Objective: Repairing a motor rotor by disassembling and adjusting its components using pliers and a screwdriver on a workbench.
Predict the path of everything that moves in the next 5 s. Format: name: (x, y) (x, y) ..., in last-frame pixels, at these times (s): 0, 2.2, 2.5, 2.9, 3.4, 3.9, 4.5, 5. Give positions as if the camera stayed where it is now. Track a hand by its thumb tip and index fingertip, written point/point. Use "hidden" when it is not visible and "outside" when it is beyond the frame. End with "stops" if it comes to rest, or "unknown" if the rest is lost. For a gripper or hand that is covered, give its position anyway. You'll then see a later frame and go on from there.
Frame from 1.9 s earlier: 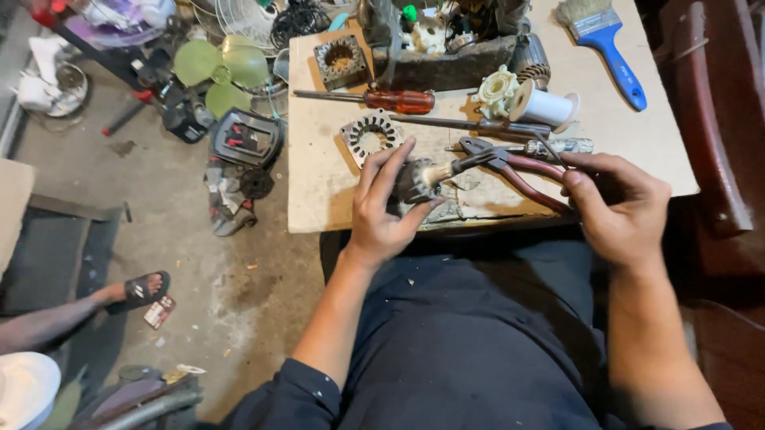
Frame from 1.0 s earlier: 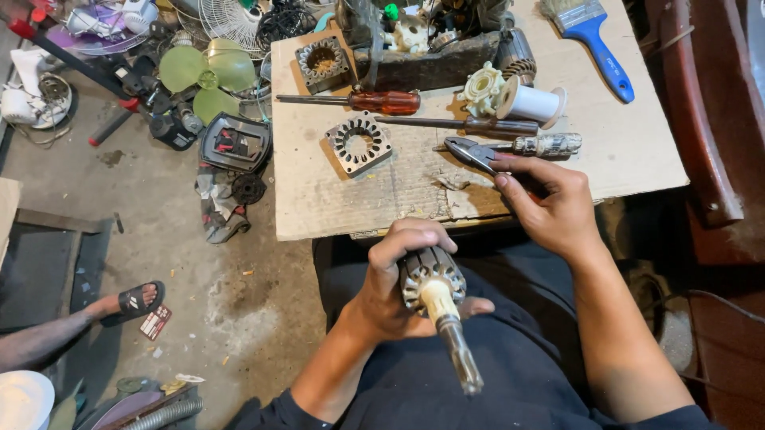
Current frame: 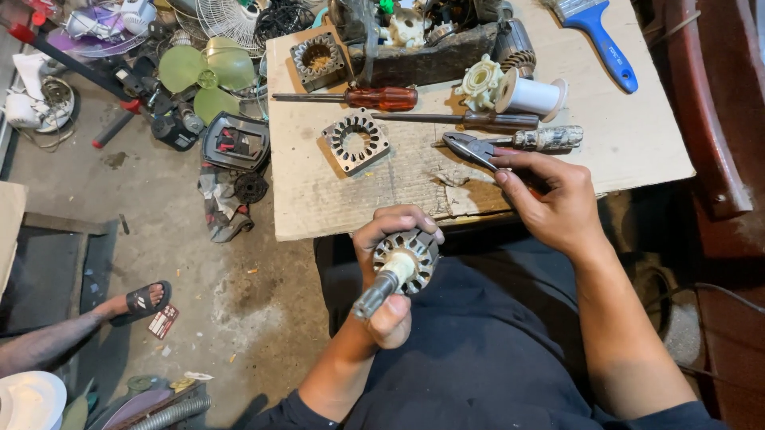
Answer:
metal motor rotor with shaft: (402, 265) (386, 213) (391, 231) (406, 249) (416, 248) (421, 246) (438, 234) (421, 199)
small thin screwdriver with red handle: (526, 179) hidden hidden (502, 239) (497, 242) (496, 238) (556, 205) (462, 237)
left hand: (400, 299)/(404, 222) (388, 242)/(386, 192) (417, 257)/(380, 205) (425, 272)/(381, 230) (427, 266)/(387, 230) (427, 262)/(393, 228) (431, 243)/(412, 218) (435, 213)/(417, 169)
right hand: (500, 169)/(494, 161) (656, 389)/(690, 375) (578, 354)/(612, 307) (457, 258)/(451, 237) (456, 261)/(446, 237) (456, 258)/(449, 233) (513, 222)/(512, 198) (447, 236)/(438, 223)

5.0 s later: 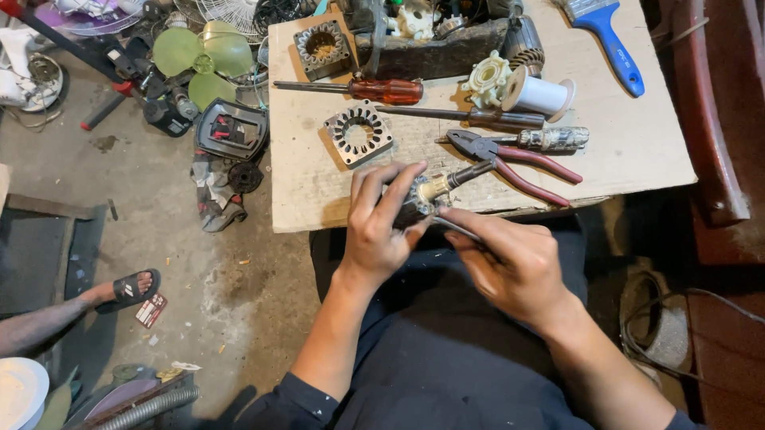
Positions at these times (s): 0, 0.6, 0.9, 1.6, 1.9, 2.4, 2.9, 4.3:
metal motor rotor with shaft: (424, 193) (440, 203) (436, 191) (427, 180) (419, 178) (415, 178) (404, 175) (403, 167)
small thin screwdriver with red handle: (466, 233) (457, 224) (477, 216) (472, 216) (455, 205) (448, 209) (459, 207) (450, 179)
left hand: (438, 208)/(422, 162) (436, 214)/(440, 174) (428, 202)/(436, 160) (429, 184)/(423, 148) (439, 182)/(420, 147) (438, 186)/(417, 151) (431, 178)/(402, 146) (428, 180)/(398, 142)
right hand: (451, 232)/(442, 218) (445, 230)/(441, 219) (453, 221)/(449, 213) (459, 219)/(454, 213) (468, 213)/(454, 197) (455, 211)/(443, 199) (459, 213)/(451, 200) (498, 197)/(525, 196)

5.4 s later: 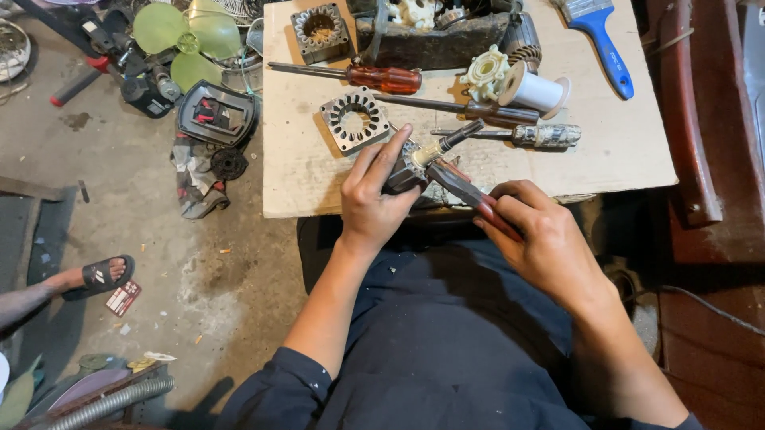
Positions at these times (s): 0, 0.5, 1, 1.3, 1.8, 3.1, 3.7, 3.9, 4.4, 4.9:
metal motor rotor with shaft: (416, 161) (419, 165) (413, 161) (412, 162) (410, 160) (405, 161) (414, 167) (413, 165) (399, 161) (397, 158)
red-handled pliers: (476, 199) (484, 201) (481, 190) (480, 190) (479, 174) (476, 186) (480, 194) (481, 192) (474, 190) (475, 191)
left hand: (412, 176)/(406, 127) (417, 182)/(415, 134) (412, 179)/(404, 130) (410, 181)/(405, 132) (419, 179)/(406, 123) (421, 177)/(398, 122) (434, 186)/(416, 126) (434, 188)/(417, 128) (423, 183)/(401, 122) (424, 183)/(397, 125)
right hand: (483, 218)/(494, 222) (491, 213)/(502, 217) (494, 197)/(510, 208) (495, 198)/(505, 204) (500, 180)/(501, 179) (483, 203)/(499, 204) (485, 204)/(508, 215) (484, 202)/(507, 213) (476, 201)/(496, 209) (477, 204)/(493, 207)

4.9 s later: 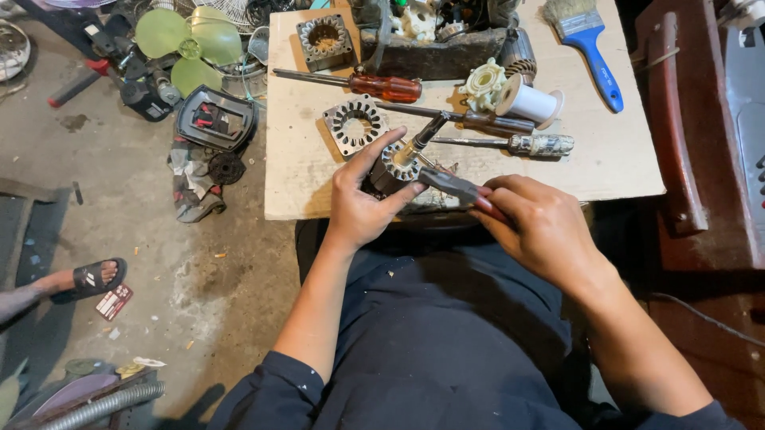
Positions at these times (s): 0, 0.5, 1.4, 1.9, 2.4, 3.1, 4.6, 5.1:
metal motor rotor with shaft: (402, 161) (406, 167) (417, 173) (404, 167) (409, 164) (415, 168) (403, 163) (410, 164)
left hand: (426, 186)/(402, 130) (420, 186)/(404, 129) (440, 199)/(429, 140) (425, 193)/(408, 133) (425, 191)/(409, 131) (424, 190)/(414, 143) (424, 185)/(403, 134) (427, 186)/(407, 136)
right hand: (477, 208)/(493, 211) (472, 210)/(491, 212) (482, 215)/(498, 226) (474, 222)/(490, 232) (471, 220)/(486, 225) (482, 220)/(498, 227) (479, 214)/(496, 219) (475, 216)/(490, 214)

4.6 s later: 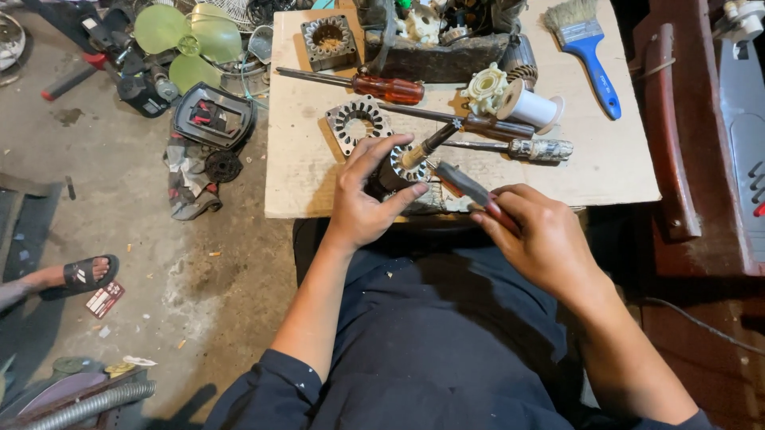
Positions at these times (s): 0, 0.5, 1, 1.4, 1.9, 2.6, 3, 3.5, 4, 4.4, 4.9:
metal motor rotor with shaft: (408, 164) (414, 165) (417, 166) (414, 156) (411, 157) (418, 166) (414, 164) (407, 162) (410, 163) (416, 163) (423, 170)
left hand: (428, 186)/(409, 135) (430, 188)/(412, 138) (433, 190)/(419, 141) (430, 179)/(410, 130) (422, 177)/(401, 131) (422, 189)/(417, 143) (427, 189)/(410, 137) (424, 185)/(401, 132) (425, 185)/(405, 132) (425, 186)/(408, 138) (428, 192)/(423, 147)
right hand: (481, 216)/(497, 221) (477, 218)/(491, 216) (483, 215)/(499, 220) (493, 194)/(505, 212) (471, 221)/(486, 225) (476, 220)/(494, 225) (479, 215)/(493, 226) (469, 218)/(484, 221) (471, 218)/(484, 215) (473, 224)/(487, 218) (476, 226)/(493, 227)

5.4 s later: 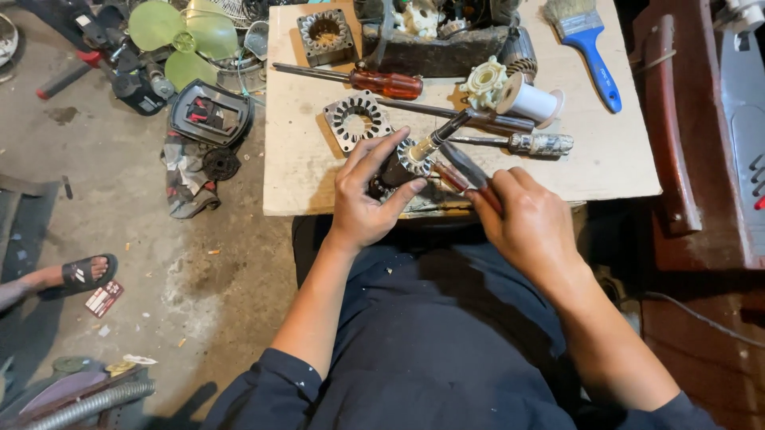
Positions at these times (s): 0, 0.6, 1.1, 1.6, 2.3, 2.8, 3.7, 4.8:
red-handled pliers: (480, 182) (476, 197) (466, 211) (472, 200) (473, 204) (470, 206) (477, 199) (477, 204)
left hand: (425, 178)/(404, 125) (426, 173)/(403, 124) (427, 172)/(404, 127) (426, 173)/(403, 129) (424, 177)/(404, 140) (423, 178)/(407, 142) (430, 180)/(410, 137) (431, 183)/(414, 137)
right hand: (473, 199)/(498, 201) (471, 209)/(488, 214) (459, 238)/(477, 242) (470, 222)/(477, 221) (474, 226)/(479, 219) (472, 228)/(479, 222) (480, 220)/(490, 224) (477, 221)/(496, 227)

